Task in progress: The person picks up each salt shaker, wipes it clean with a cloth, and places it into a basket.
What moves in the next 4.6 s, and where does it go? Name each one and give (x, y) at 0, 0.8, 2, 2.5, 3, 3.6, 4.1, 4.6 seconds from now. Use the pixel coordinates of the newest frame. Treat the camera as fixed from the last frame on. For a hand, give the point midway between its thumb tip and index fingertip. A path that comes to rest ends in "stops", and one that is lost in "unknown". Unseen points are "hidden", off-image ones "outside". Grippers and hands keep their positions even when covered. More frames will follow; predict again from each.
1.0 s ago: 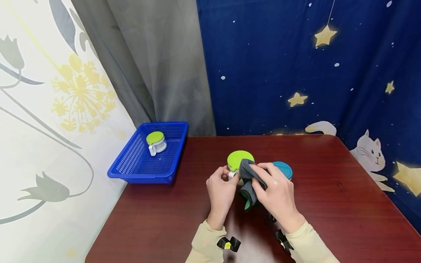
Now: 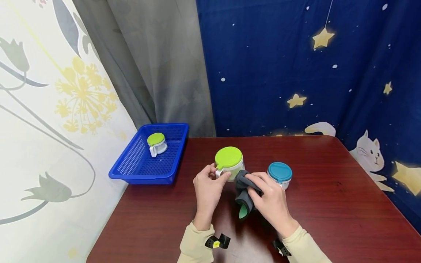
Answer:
green-lidded salt shaker: (230, 163) (226, 165) (221, 167) (222, 172) (223, 176) (221, 171) (224, 171) (226, 174)
gray and green cloth: (245, 191) (242, 180) (240, 194) (243, 189) (244, 186) (242, 193) (242, 195) (247, 189)
left hand: (221, 174) (218, 176) (211, 177) (212, 182) (210, 186) (206, 181) (209, 182) (211, 184)
right hand: (243, 181) (242, 167) (240, 182) (241, 174) (239, 171) (241, 178) (241, 179) (243, 173)

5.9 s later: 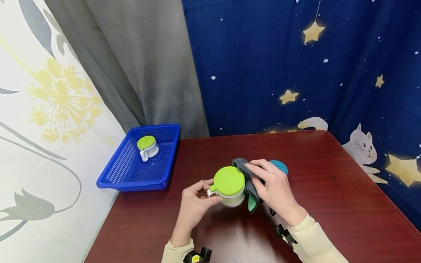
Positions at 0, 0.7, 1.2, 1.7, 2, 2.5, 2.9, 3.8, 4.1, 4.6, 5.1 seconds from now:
green-lidded salt shaker: (230, 186) (230, 188) (232, 191) (234, 197) (232, 195) (227, 185) (221, 179) (228, 181) (227, 182) (226, 183) (231, 185)
gray and green cloth: (249, 183) (249, 206) (254, 194) (254, 191) (256, 206) (250, 206) (257, 193) (248, 179) (239, 182) (239, 184) (249, 177)
left hand: (214, 197) (214, 197) (214, 201) (214, 205) (212, 203) (210, 195) (207, 191) (219, 192) (221, 193) (220, 195) (220, 196)
right hand: (244, 171) (243, 183) (241, 175) (240, 176) (238, 183) (241, 186) (252, 177) (239, 176) (230, 184) (230, 184) (240, 172)

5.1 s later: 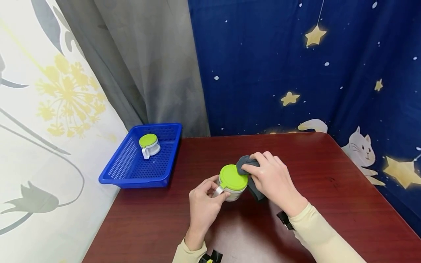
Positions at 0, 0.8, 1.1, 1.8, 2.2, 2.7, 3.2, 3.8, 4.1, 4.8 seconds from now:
green-lidded salt shaker: (233, 183) (234, 183) (233, 186) (234, 187) (234, 185) (235, 186) (231, 193) (232, 190) (232, 187) (228, 176)
gray and green cloth: (251, 175) (248, 175) (240, 185) (244, 184) (250, 178) (248, 177) (236, 187) (240, 185) (244, 183) (242, 177)
left hand: (222, 194) (224, 194) (225, 196) (224, 199) (223, 197) (223, 197) (225, 198) (226, 195) (221, 198) (217, 187)
right hand: (242, 171) (239, 174) (230, 184) (235, 178) (242, 171) (241, 171) (227, 186) (231, 179) (235, 176) (237, 179)

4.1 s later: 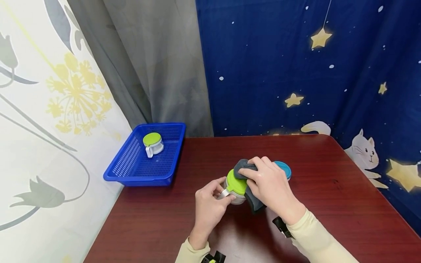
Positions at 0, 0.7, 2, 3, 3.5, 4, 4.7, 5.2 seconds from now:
green-lidded salt shaker: (237, 186) (234, 175) (205, 137) (167, 122) (172, 135) (172, 138) (170, 144) (172, 144)
gray and green cloth: (249, 183) (248, 176) (261, 176) (294, 177) (324, 167) (321, 170) (319, 176) (320, 178)
left hand: (226, 197) (222, 186) (189, 144) (155, 126) (161, 137) (163, 141) (161, 149) (161, 139)
right hand: (240, 176) (243, 178) (262, 167) (301, 166) (332, 157) (330, 160) (325, 166) (326, 167)

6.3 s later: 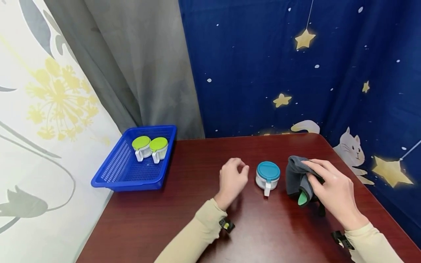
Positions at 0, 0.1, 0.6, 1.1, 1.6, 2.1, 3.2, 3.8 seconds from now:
blue-lidded salt shaker: (268, 176) (268, 176) (268, 176) (267, 176) (267, 177) (263, 176) (237, 158) (234, 162)
gray and green cloth: (299, 179) (298, 179) (295, 180) (291, 181) (285, 183) (278, 184) (246, 192) (245, 197)
left hand: (243, 167) (249, 173) (267, 191) (266, 190) (258, 189) (257, 184) (228, 171) (226, 176)
right hand: (304, 169) (303, 169) (301, 170) (295, 171) (288, 174) (277, 174) (244, 189) (248, 184)

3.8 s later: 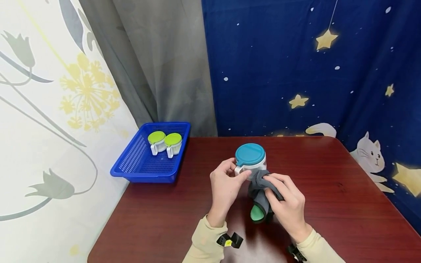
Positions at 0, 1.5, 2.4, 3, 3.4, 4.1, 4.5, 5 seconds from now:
blue-lidded salt shaker: (251, 160) (240, 164) (241, 173) (238, 171) (239, 172) (244, 178) (242, 175) (238, 172)
gray and green cloth: (261, 194) (257, 192) (263, 182) (260, 187) (260, 190) (265, 177) (263, 177) (260, 184)
left hand: (242, 173) (228, 176) (228, 182) (224, 180) (224, 181) (230, 186) (227, 185) (223, 183)
right hand: (264, 182) (260, 178) (262, 166) (259, 172) (260, 178) (262, 168) (260, 166) (256, 175)

